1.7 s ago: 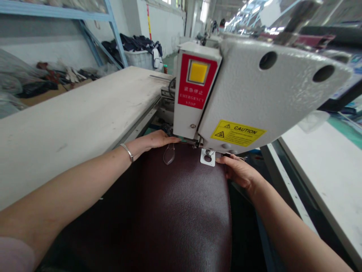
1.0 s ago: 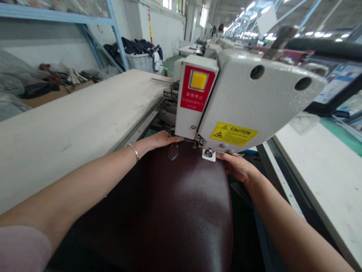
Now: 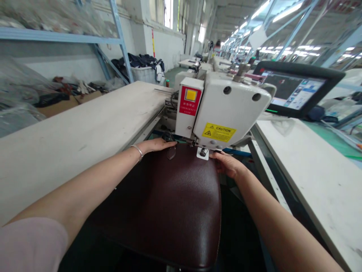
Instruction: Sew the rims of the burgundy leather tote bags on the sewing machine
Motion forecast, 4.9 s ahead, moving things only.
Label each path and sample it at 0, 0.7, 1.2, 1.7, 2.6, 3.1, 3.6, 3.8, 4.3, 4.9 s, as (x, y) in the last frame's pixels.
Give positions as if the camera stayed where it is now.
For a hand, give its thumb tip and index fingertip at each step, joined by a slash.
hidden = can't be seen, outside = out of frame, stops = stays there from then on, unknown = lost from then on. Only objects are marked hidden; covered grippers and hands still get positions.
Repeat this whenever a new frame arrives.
burgundy leather tote bag: (169, 202) (166, 250) (181, 260) (189, 264) (207, 207) (209, 202) stops
left hand: (177, 143)/(167, 150) (196, 189)/(178, 194) (232, 255)/(221, 234) (205, 193)/(203, 186) (194, 154)/(195, 147) (194, 155)/(199, 148) (194, 155)/(196, 151) (199, 161)/(197, 148) stops
right hand: (207, 156)/(210, 152) (220, 204)/(223, 193) (182, 188)/(186, 191) (202, 205)/(204, 200) (219, 154)/(225, 162) (219, 153)/(223, 161) (219, 154)/(225, 161) (219, 154)/(227, 163) stops

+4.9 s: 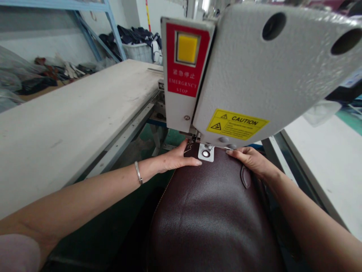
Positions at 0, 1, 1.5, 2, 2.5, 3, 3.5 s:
right hand: (227, 151)/(237, 161) (228, 153)/(240, 164) (221, 154)/(222, 161) (220, 154)/(219, 158) (221, 154)/(219, 155) (220, 152)/(217, 151) (222, 153)/(221, 154)

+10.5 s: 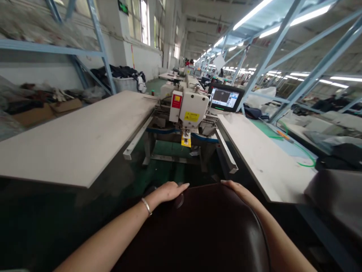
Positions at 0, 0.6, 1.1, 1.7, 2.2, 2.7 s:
burgundy leather tote bag: (198, 234) (177, 200) (174, 172) (171, 160) stops
left hand: (191, 182)/(178, 197) (181, 153)/(167, 163) (178, 138)/(167, 142) (175, 130)/(175, 129) (174, 129)/(172, 131) unknown
right hand: (221, 179)/(222, 187) (207, 164)/(205, 173) (194, 144)/(196, 148) (192, 141)/(188, 145) stops

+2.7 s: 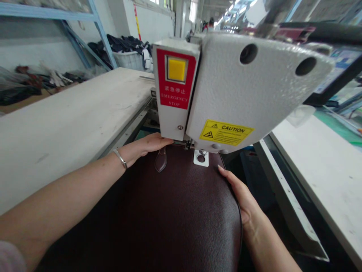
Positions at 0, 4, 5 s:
burgundy leather tote bag: (169, 215) outside outside
right hand: (214, 171)/(204, 170) (180, 228)/(194, 229) (224, 195)/(240, 202)

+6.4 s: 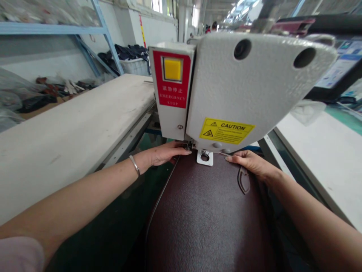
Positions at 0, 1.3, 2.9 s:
burgundy leather tote bag: (210, 217) (210, 212) (211, 208)
left hand: (192, 153)/(195, 150) (191, 157)/(197, 152) (196, 161)/(202, 151)

